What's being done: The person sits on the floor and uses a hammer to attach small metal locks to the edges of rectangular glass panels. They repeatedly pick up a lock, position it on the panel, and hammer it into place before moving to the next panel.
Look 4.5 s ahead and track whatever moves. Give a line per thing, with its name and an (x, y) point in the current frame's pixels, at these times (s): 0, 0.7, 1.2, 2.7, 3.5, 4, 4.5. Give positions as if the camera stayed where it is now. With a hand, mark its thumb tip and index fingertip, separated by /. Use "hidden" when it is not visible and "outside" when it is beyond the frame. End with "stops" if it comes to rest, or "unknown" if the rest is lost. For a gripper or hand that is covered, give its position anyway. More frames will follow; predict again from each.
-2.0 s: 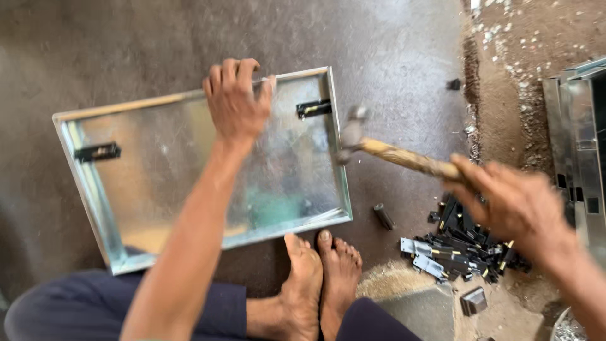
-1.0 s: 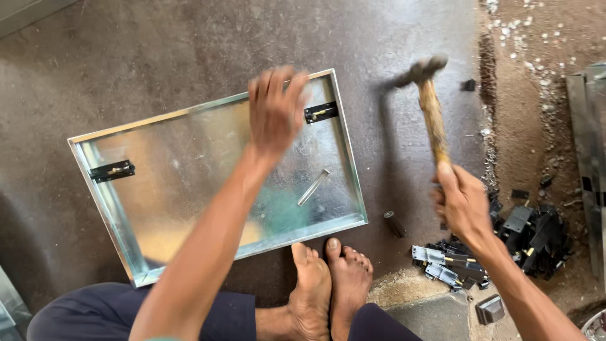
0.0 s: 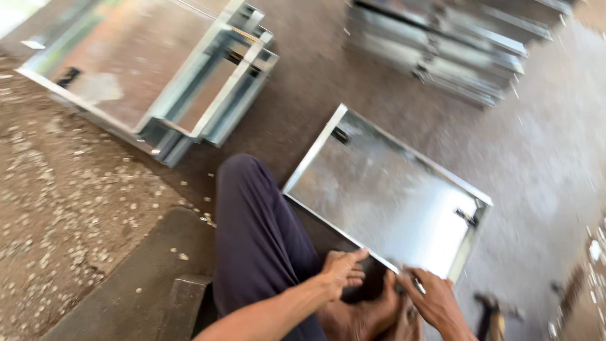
shiny rectangular metal panel: (388, 197) (189, 0) outside hidden hidden hidden hidden
shiny rectangular metal panel: hidden hidden hidden outside (432, 196) (435, 191) (435, 191)
thin steel punch: (417, 283) hidden hidden outside stops
black lock with brass bolt: hidden hidden hidden hidden hidden outside (403, 231)
left hand: (365, 249)/(359, 257) (148, 34)/(150, 40) (172, 55)/(157, 26) (485, 254)/(491, 245) (401, 281)/(392, 262) (450, 340)/(441, 332) (393, 233)/(406, 226)
right hand: (407, 282)/(413, 274) (414, 252)/(418, 245) (389, 244)/(390, 237) outside outside outside outside

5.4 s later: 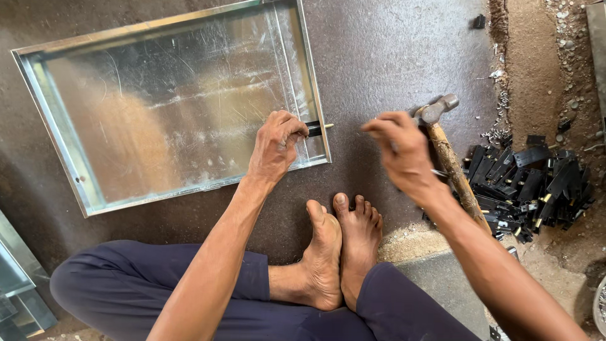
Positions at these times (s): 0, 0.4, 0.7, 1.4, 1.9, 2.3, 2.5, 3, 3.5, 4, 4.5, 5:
wooden-handled hammer: (453, 166) (453, 166) (453, 166) (451, 150) (439, 138) (365, 140) (385, 139) (496, 155) (452, 197) (484, 148) (505, 161) (490, 189)
thin steel punch: (439, 173) (439, 173) (439, 173) (439, 173) (439, 173) (439, 173) (439, 173) (412, 170) (302, 87) (341, 102) (345, 105) (439, 216)
thick cylindrical steel punch: (409, 172) (409, 172) (409, 172) (409, 172) (409, 172) (409, 172) (409, 172) (409, 172) (409, 172) (409, 172) (409, 172) (407, 188)
black lock with brass bolt: (312, 128) (314, 124) (313, 125) (331, 113) (327, 114) (320, 119) (322, 115) (329, 126) stops
left hand: (303, 133)/(306, 125) (308, 137)/(304, 124) (308, 135)/(305, 124) (333, 127)/(321, 121) (328, 128)/(320, 121) (324, 124)/(319, 122) (322, 122)/(316, 120) (392, 170)/(407, 160) (313, 93)/(314, 88) (341, 111)/(345, 98) (339, 115)/(350, 103) (398, 185)/(415, 170)
right hand: (375, 130)/(368, 124) (347, 116)/(345, 89) (330, 138)/(341, 133) (454, 163)/(477, 154) (440, 195)/(441, 190) (386, 176)/(393, 189) (387, 172)/(392, 186) (476, 205)/(457, 220) (453, 238)/(445, 259) (482, 217)/(461, 229) (460, 212)/(454, 216) (487, 236)/(474, 253)

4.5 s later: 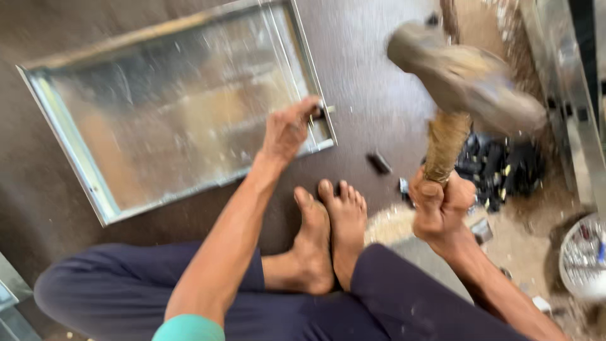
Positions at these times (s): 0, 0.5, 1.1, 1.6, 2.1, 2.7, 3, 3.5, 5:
wooden-handled hammer: (448, 140) (442, 171) (378, 181) (386, 155) (362, 155) (448, 205) (448, 205) (448, 205) (345, 143)
thin steel punch: (314, 108) (395, 190) stops
thick cylindrical steel punch: (379, 163) (373, 178) (305, 108) (316, 110) (313, 115) (413, 203) stops
black lock with brass bolt: (317, 113) (317, 113) (317, 113) (317, 113) (317, 113) (321, 118) (319, 121) (305, 98) (305, 98)
left hand: (309, 117)/(319, 105) (367, 176)/(380, 161) (299, 112)/(307, 93) (307, 114)/(314, 101) (305, 114)/(313, 102) (318, 135)/(309, 110) (312, 134)/(307, 118) (298, 176)/(282, 153) (282, 151)/(273, 146)
right hand: (419, 186)/(416, 193) (444, 211)/(436, 228) (388, 214)/(391, 236) (374, 191)/(380, 208) (370, 185)/(375, 199) (468, 138)/(473, 140) (444, 101)/(449, 98) (373, 184)/(371, 177) (361, 180)/(359, 184)

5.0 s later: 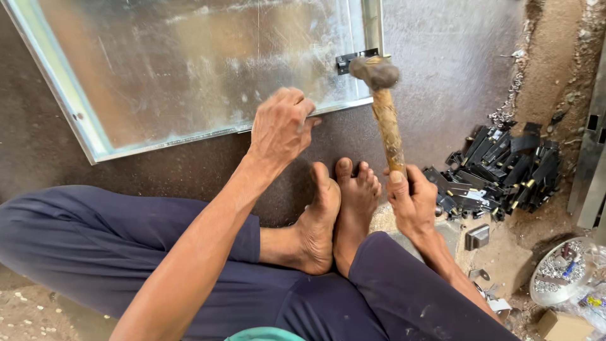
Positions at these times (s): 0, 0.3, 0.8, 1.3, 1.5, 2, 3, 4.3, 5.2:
shiny rectangular metal panel: (208, 43) (214, 47) (215, 43) (217, 44) (217, 37) (213, 29) (213, 33) (198, 12) (164, 51)
wooden-handled hammer: (387, 128) (392, 139) (402, 134) (399, 135) (390, 132) (390, 128) (425, 145) (443, 156) (432, 184)
left hand: (317, 121)/(307, 112) (319, 116)/(312, 110) (323, 120)/(316, 110) (321, 119)/(316, 110) (321, 121)/(315, 113) (346, 46)/(336, 39) (328, 54)/(323, 49) (327, 93)/(304, 45) (281, 162)/(259, 141)
right hand: (396, 174)/(389, 175) (396, 175)/(393, 189) (399, 173)/(396, 188) (403, 179)/(400, 196) (398, 173)/(394, 189) (403, 172)/(398, 183) (425, 194)/(412, 202) (451, 198)/(463, 192) (430, 161)/(445, 157)

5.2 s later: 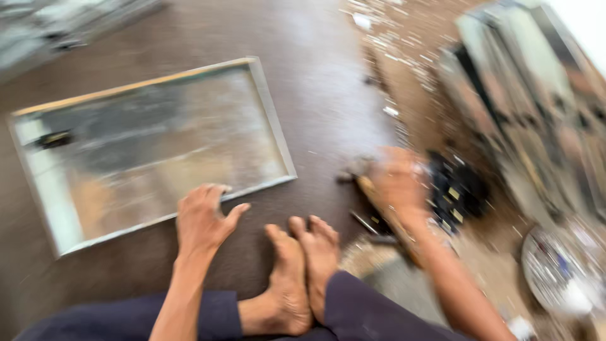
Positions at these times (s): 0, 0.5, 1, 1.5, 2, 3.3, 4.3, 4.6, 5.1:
shiny rectangular metal panel: (156, 152) (165, 174) (170, 146) stops
wooden-handled hammer: (386, 213) (386, 213) (386, 213) (386, 213) (386, 213) (386, 191) (309, 128) (384, 88) (424, 141)
thin steel punch: (364, 224) (364, 224) (364, 224) (364, 224) (364, 224) (364, 224) (364, 224) (364, 224) (299, 100)
black lock with brass bolt: hidden (512, 182) (262, 112) (251, 65) (252, 76) (249, 66) (249, 87) (266, 86) (266, 86)
left hand: (247, 207)/(228, 195) (240, 225)/(230, 213) (249, 143)/(248, 123) (242, 106)/(239, 87) (244, 114)/(243, 101) (260, 105)/(253, 101) (260, 108)/(254, 111) (264, 123)/(266, 103) (284, 119)/(292, 107)
right hand: (373, 183)/(384, 177) (509, 182)/(505, 185) (401, 100)/(404, 93) (410, 97)/(410, 97) (328, 100)/(326, 95) (373, 198)/(389, 185) (315, 149)/(330, 165) (373, 124)/(371, 142) (415, 177)/(410, 196)

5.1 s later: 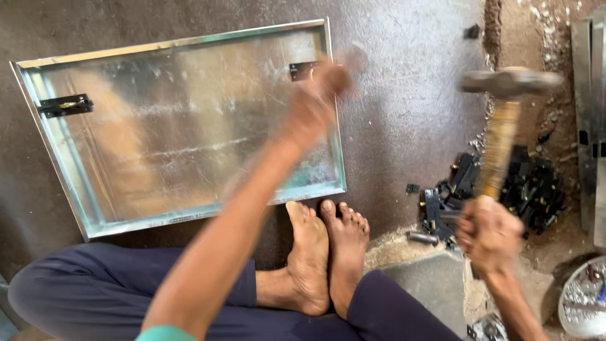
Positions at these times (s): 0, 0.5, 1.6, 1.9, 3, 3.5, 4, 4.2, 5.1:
shiny rectangular metal panel: (189, 128) (189, 128) (189, 128) (189, 128) (189, 128) (189, 128) (189, 128) (209, 136) (207, 120)
wooden-handled hammer: (498, 147) (574, 166) (453, 154) (414, 133) (426, 177) (452, 212) (452, 212) (452, 212) (445, 188)
thin steel punch: (348, 63) (333, 61) (426, 204) stops
thick cylindrical steel punch: (422, 237) (422, 237) (322, 45) (326, 36) (334, 76) (407, 145) stops
black lock with brass bolt: (305, 70) (305, 70) (305, 70) (305, 70) hidden (343, 65) (323, 69) stops
left hand: (328, 89)/(339, 74) (324, 67)/(328, 53) (325, 73)/(335, 61) (323, 50)/(331, 29) (326, 70)/(335, 45) (325, 83)/(318, 66) (294, 90)/(293, 66) (274, 220)/(260, 208) (281, 197)/(267, 194)
right hand: (480, 200)/(465, 216) (487, 164)/(462, 173) (451, 204)/(441, 221) (422, 183)/(414, 205) (429, 213)/(432, 213) (512, 126)/(517, 122) (491, 154)/(499, 150) (416, 215)/(419, 206) (438, 209)/(468, 196)

